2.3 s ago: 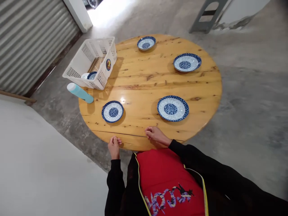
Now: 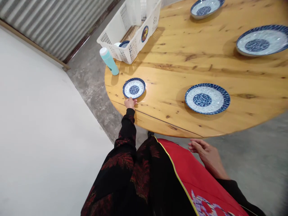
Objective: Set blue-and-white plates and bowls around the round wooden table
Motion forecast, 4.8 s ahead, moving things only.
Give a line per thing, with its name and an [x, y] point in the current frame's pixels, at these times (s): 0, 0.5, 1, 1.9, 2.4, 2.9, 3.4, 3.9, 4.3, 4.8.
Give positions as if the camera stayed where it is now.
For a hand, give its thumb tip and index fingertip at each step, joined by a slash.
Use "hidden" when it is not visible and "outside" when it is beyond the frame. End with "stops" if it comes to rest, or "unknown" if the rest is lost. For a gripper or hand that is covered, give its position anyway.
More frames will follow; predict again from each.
left hand: [132, 98]/[133, 98] [131, 99]/[133, 98] [128, 97]/[131, 100] [170, 110]/[171, 113] [191, 100]/[191, 103] [193, 102]/[193, 106] [186, 102]/[188, 107] [188, 102]/[189, 105] [184, 101]/[184, 105] [164, 112]/[165, 115]
right hand: [192, 142]/[191, 141] [191, 140]/[190, 140] [192, 139]/[191, 139] [198, 140]/[195, 140] [219, 147]/[215, 146] [226, 150]/[221, 148] [212, 144]/[207, 142] [214, 143]/[206, 141] [210, 141]/[204, 140] [205, 139]/[202, 139]

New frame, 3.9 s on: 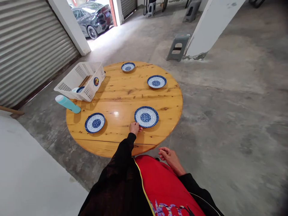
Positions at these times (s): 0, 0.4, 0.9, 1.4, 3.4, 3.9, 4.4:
left hand: [139, 123]/[140, 125] [136, 123]/[137, 127] [126, 136]/[127, 139] [99, 133]/[101, 134] [143, 139]/[144, 142] [135, 141]/[135, 144] [136, 145]/[137, 147]
right hand: [160, 150]/[159, 150] [158, 150]/[157, 150] [156, 149]/[156, 150] [150, 151]/[151, 151] [188, 155]/[187, 155] [210, 179]/[208, 177] [208, 173]/[207, 173]

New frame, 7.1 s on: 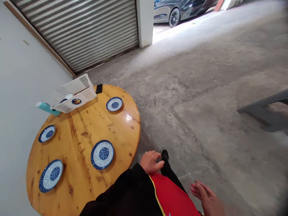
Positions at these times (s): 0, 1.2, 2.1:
left hand: [162, 162]/[161, 159] [174, 80]/[176, 83] [145, 70]/[146, 71]
right hand: [196, 182]/[195, 183] [165, 76]/[162, 82] [140, 64]/[139, 70]

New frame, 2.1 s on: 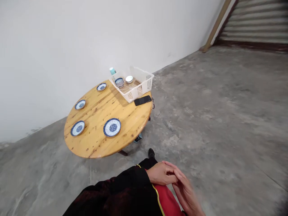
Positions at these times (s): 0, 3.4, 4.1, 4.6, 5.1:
blue-and-white bowl: [119, 81] [105, 95] [101, 104] stops
stack of blue-and-white bowls: [120, 83] [107, 97] [104, 106] stops
left hand: [177, 180]/[175, 183] [105, 97]/[104, 99] [101, 106]/[101, 107] unknown
right hand: [174, 169]/[166, 163] [107, 95]/[106, 95] [104, 103]/[103, 103] unknown

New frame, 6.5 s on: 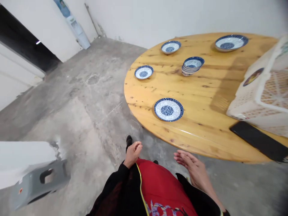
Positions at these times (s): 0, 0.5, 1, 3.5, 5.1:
blue-and-white bowl: [193, 63] [193, 63] [193, 63] [173, 105] [171, 105]
left hand: [141, 146]/[142, 145] [120, 111]/[122, 112] [130, 94]/[133, 96] [167, 100]/[165, 98] [146, 99]/[144, 100]
right hand: [181, 153]/[178, 153] [133, 118]/[134, 123] [138, 102]/[139, 108] [176, 111]/[177, 114] [177, 116]/[176, 118]

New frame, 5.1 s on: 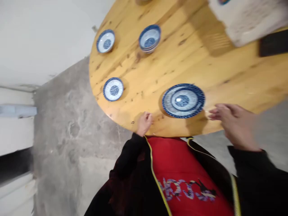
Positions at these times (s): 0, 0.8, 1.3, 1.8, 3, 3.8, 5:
blue-and-white bowl: [150, 37] [150, 37] [150, 37] [150, 37] [150, 37] [127, 54] [110, 90]
left hand: [150, 115]/[151, 118] [157, 126]/[158, 129] [148, 127]/[149, 130] [115, 133]/[117, 134] [132, 43]/[133, 45] [121, 54]/[115, 55] [108, 86]/[105, 87]
right hand: [214, 107]/[212, 109] [193, 105]/[196, 103] [202, 106]/[204, 105] [139, 131]/[142, 128] [157, 44]/[156, 47] [136, 60]/[136, 60] [113, 93]/[120, 93]

